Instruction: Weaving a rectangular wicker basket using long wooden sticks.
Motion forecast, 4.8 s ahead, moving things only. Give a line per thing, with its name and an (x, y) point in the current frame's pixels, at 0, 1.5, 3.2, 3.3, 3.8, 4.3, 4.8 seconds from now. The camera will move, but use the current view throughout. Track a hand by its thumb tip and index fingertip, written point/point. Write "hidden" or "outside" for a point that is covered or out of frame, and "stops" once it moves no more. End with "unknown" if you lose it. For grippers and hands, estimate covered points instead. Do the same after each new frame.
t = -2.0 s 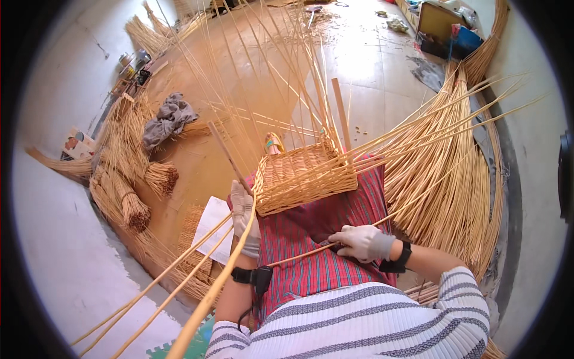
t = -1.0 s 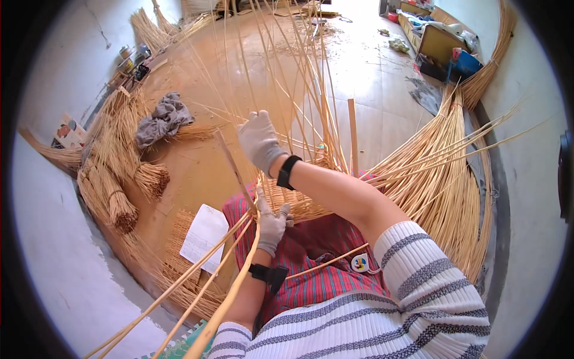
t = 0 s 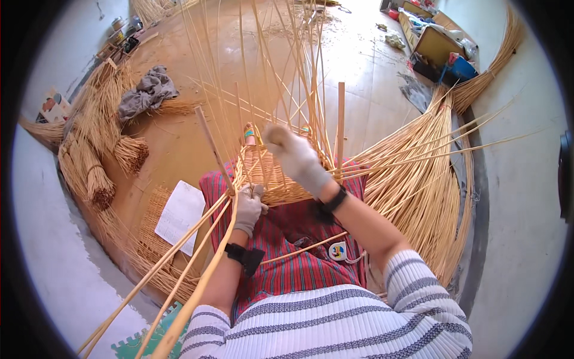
left hand: (261, 185)/(261, 192) (297, 175)/(292, 174) (294, 188)/(300, 160) (297, 185)/(303, 154) (303, 192)/(299, 169) (332, 193)/(328, 150) (333, 192)/(331, 152)
right hand: (269, 147)/(268, 134) (336, 160)/(332, 157) (313, 176)/(329, 152) (316, 187)/(326, 148) (311, 187)/(317, 165) (375, 141)/(372, 133) (385, 154)/(389, 152)

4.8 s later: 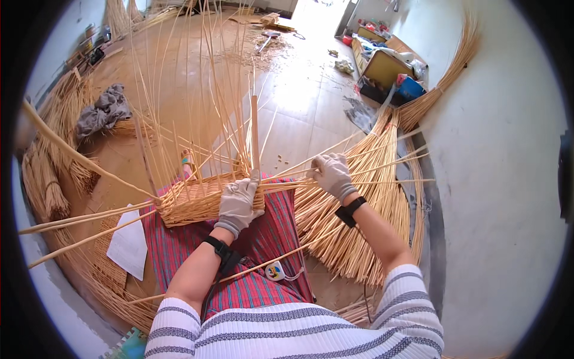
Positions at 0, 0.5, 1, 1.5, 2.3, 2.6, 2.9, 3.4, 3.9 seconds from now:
rectangular wicker basket: (211, 199) (214, 200) (220, 197) (211, 195) (226, 197) (199, 196) (210, 194) (205, 197) (203, 196)
long wicker strand: (81, 160) (81, 160) (81, 160) (81, 160) (61, 150) (99, 143) (143, 227) (150, 270) (259, 309)
left hand: (261, 211)/(255, 171) (216, 177)/(217, 167) (235, 141)/(230, 139) (206, 219)/(217, 197) (191, 214)/(171, 197) (156, 187)/(165, 188) (165, 199)/(173, 201) (169, 225)/(176, 198) (189, 225)/(179, 213)
right hand: (311, 170)/(316, 167) (233, 164)/(232, 158) (244, 178)/(263, 173) (246, 172)/(262, 168) (135, 192)/(138, 182) (131, 156)/(137, 175) (145, 208)/(152, 224) (146, 278)/(171, 272) (251, 171)/(239, 191)

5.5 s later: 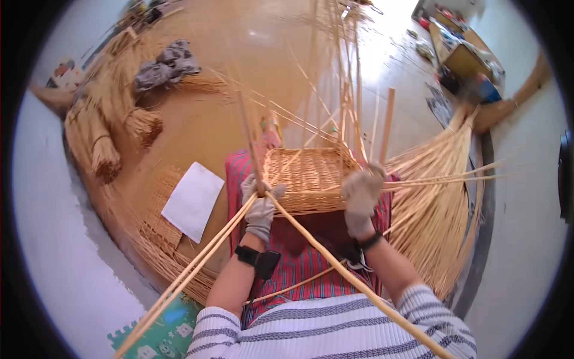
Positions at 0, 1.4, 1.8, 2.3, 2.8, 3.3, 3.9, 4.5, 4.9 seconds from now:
rectangular wicker basket: (307, 181) (313, 180) (311, 184) (313, 183) (311, 182) (316, 185) (321, 183) (328, 180) (319, 180)
left hand: (285, 187)/(264, 180) (303, 177)/(297, 184) (306, 175)/(293, 182) (340, 171)/(331, 168) (339, 166)/(334, 174) (342, 161)/(326, 142) (259, 208)/(256, 185) (267, 204)/(256, 190) (266, 202)/(252, 200)
right hand: (373, 176)/(364, 162) (354, 142)/(355, 128) (321, 179)/(319, 168) (366, 165)/(369, 156) (368, 136)/(378, 114) (393, 169)/(390, 169) (258, 140)/(280, 131) (260, 128)/(266, 126) (299, 163)/(286, 168)

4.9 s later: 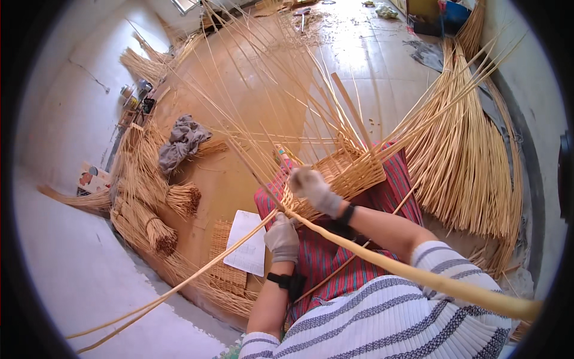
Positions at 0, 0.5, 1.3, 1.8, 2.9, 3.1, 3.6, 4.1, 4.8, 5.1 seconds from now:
rectangular wicker basket: (332, 181) (329, 183) (330, 184) (330, 181) (324, 183) (322, 184) (322, 185) (322, 189) (324, 183) (327, 183)
left hand: (294, 218)/(283, 220) (304, 212)/(293, 194) (305, 190)/(310, 202) (306, 186)/(301, 190) (329, 161)/(306, 158) (346, 167)/(327, 143) (371, 174)/(354, 142) (344, 157)/(341, 149) (349, 106)/(340, 106) (358, 123)/(356, 121)
right hand: (295, 175)/(291, 183) (346, 170)/(336, 176) (298, 150)/(297, 134) (332, 173)/(331, 168) (377, 150)/(372, 151) (387, 137)/(383, 144) (402, 134)/(407, 129) (337, 157)/(326, 152) (357, 151)/(363, 144) (357, 144)/(359, 137)

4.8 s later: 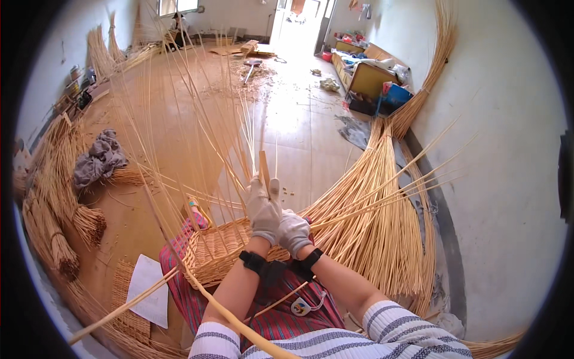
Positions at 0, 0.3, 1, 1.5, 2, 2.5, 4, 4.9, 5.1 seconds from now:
left hand: (270, 182)/(261, 179) (274, 198)/(272, 194) (261, 233)/(258, 227) (263, 233)/(263, 233) stops
right hand: (268, 223)/(274, 217) (269, 216)/(272, 209) (267, 219)/(266, 212) (264, 226)/(266, 216) (269, 223)/(269, 217) (268, 224)/(266, 215) (270, 224)/(275, 220) (270, 232)/(268, 223) (268, 231)/(263, 220)

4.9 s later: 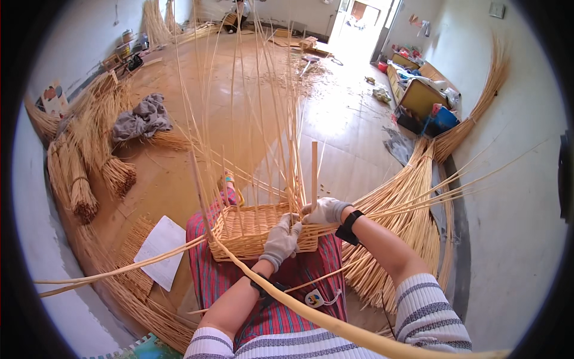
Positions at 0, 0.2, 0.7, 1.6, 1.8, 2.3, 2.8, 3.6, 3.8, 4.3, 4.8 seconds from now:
rectangular wicker basket: (262, 232) (262, 231) (259, 231) (261, 231) (261, 232) (262, 231) (261, 232) (282, 224) (274, 224) (263, 222) (264, 232)
left hand: (300, 224)/(298, 220) (301, 223)/(298, 219) (298, 223)/(296, 223) (298, 223)/(297, 224) (296, 221)/(296, 226) (304, 221)/(289, 204) (293, 243)/(298, 218) (230, 252)/(215, 229) (233, 233)/(222, 217) (215, 217)/(227, 212) (211, 222)/(224, 221)
right hand: (305, 220)/(304, 213) (302, 219)/(300, 208) (298, 222)/(295, 205) (353, 211)/(352, 208) (326, 180)/(323, 175) (330, 219)/(330, 215) (316, 218)/(321, 215) (182, 219)/(186, 207) (191, 190)/(197, 184) (205, 200)/(217, 216) (209, 206)/(215, 227)

